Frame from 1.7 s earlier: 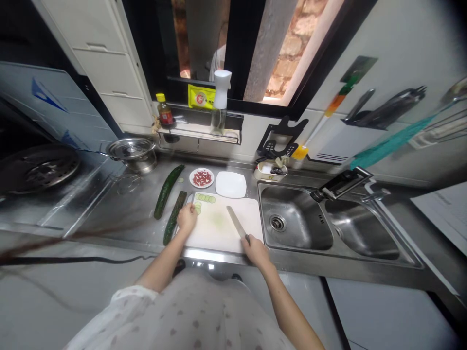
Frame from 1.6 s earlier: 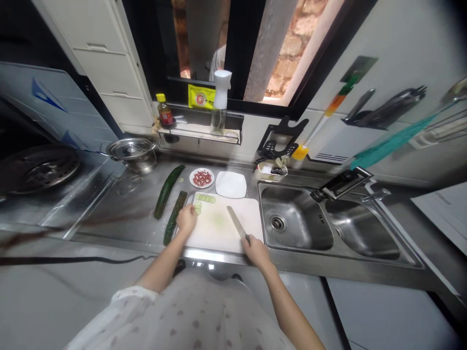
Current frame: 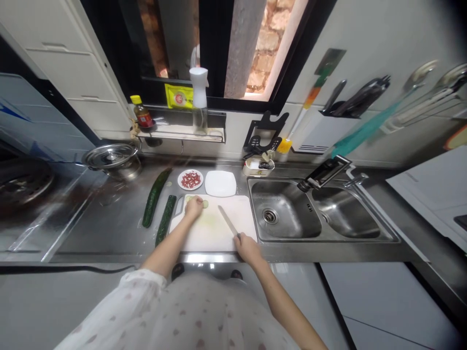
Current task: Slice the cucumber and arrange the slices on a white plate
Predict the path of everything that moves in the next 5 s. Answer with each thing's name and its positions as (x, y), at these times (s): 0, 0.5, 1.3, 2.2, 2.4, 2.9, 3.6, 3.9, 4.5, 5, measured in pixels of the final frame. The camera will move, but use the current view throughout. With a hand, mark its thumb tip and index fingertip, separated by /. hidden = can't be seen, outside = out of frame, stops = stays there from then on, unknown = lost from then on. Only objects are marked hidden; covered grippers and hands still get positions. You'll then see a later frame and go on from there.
kitchen knife: (231, 225) (229, 225) (224, 232) (223, 228) (222, 227) (225, 231) (222, 227) stops
cucumber slice: (205, 204) (209, 215) stops
left hand: (201, 203)/(201, 201) (203, 214)/(204, 211) stops

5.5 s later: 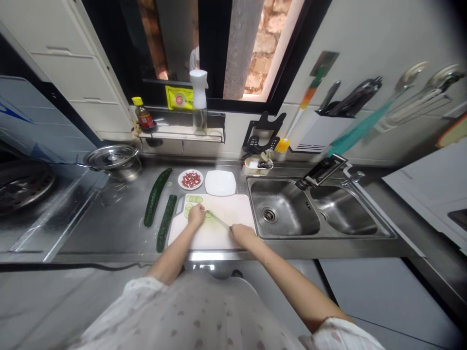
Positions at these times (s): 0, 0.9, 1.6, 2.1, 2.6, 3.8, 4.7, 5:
cucumber slice: (209, 214) (210, 215) (210, 215) (194, 217) (189, 218) hidden (187, 217) (187, 217)
cucumber slice: (199, 200) (199, 200) (199, 200) (199, 200) (199, 200) (200, 201) (209, 214) (209, 214)

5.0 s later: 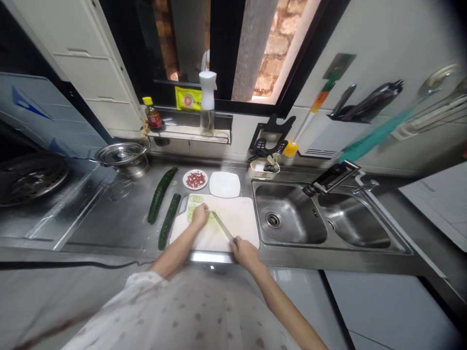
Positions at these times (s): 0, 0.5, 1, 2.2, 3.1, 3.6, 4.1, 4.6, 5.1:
right hand: (232, 241)/(235, 244) (232, 240)/(234, 244) (235, 242)/(237, 245) (232, 240)/(234, 242) (231, 239)/(233, 241) (234, 243)/(236, 246) (233, 236)/(235, 238) (234, 240)/(236, 242) (241, 246)/(244, 248)

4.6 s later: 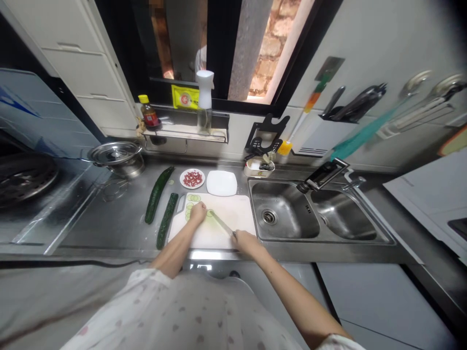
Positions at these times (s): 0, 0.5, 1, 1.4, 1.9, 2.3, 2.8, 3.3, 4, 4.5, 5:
kitchen knife: (225, 227) (232, 228) (236, 222) (237, 220) (237, 219) (236, 218) (236, 220) (237, 220) (237, 221) (227, 229) (224, 230)
cucumber slice: (209, 213) (210, 213) (212, 214) (207, 220) (190, 221) (190, 219) (190, 220) (190, 222) hidden hidden hidden
cucumber slice: (197, 198) (197, 198) (197, 198) (197, 198) (197, 198) (197, 198) (197, 198) (197, 198) (212, 209) (210, 214) (209, 213)
left hand: (204, 209)/(205, 208) (206, 211)/(206, 209) (208, 212)/(208, 211) (205, 218)/(204, 218) (186, 221)/(187, 221) (186, 219)/(189, 218) (194, 201)/(194, 196) (196, 197)/(198, 198) (208, 208)/(208, 208) (204, 209)/(206, 208) (204, 209)/(205, 208)
right hand: (233, 237)/(235, 239) (240, 242)/(243, 244) (239, 232)/(242, 237) (240, 230)/(244, 236) (241, 230)/(243, 236) (240, 231)/(243, 237) (241, 235)/(244, 239) (242, 235)/(244, 239) (241, 234)/(244, 238) (234, 242)/(238, 246) (232, 244)/(237, 246)

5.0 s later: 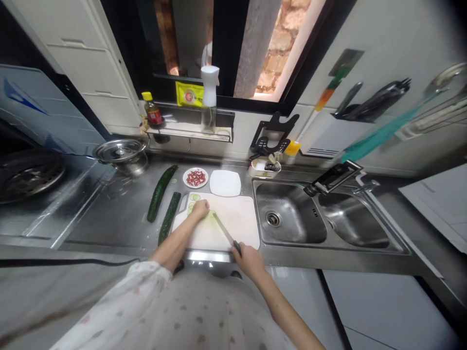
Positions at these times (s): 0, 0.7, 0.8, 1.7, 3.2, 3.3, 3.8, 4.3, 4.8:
kitchen knife: (226, 232) (227, 232) (227, 230) (227, 231) (227, 232) (226, 230) (226, 231) (236, 227) (238, 218)
right hand: (234, 247)/(239, 250) (235, 245)/(239, 246) (235, 244)/(239, 245) (237, 247)/(241, 249) (236, 246)/(240, 247) (235, 244)/(238, 245) (234, 244)/(236, 246) (243, 244)/(246, 246) (242, 232)/(246, 235)

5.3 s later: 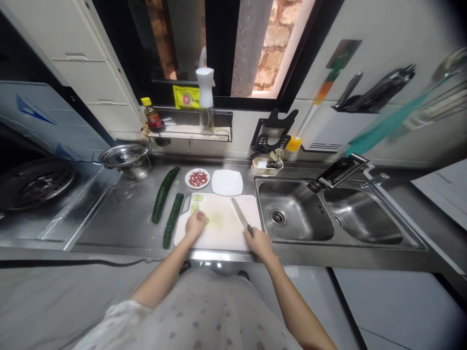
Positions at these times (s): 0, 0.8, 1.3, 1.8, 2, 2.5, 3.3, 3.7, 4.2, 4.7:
kitchen knife: (242, 217) (241, 216) (241, 215) (240, 216) (241, 215) (240, 216) (239, 215) (229, 227) stops
cucumber slice: (207, 221) (194, 222) (195, 222) (195, 222) (195, 222) hidden hidden hidden hidden hidden
cucumber slice: (200, 198) (200, 198) (200, 198) (199, 198) (198, 198) (213, 206) (216, 213) stops
left hand: (202, 219)/(203, 216) (188, 224)/(190, 221) (191, 216)/(192, 214) (197, 199)/(198, 196) (197, 197)/(198, 196) (208, 205)/(210, 201) (211, 211)/(212, 207) stops
right hand: (246, 230)/(250, 233) (245, 229)/(249, 233) (245, 229)/(249, 234) (245, 230)/(249, 234) (245, 229)/(249, 234) (246, 230)/(249, 234) (245, 231)/(249, 233) (237, 241)/(242, 244) stops

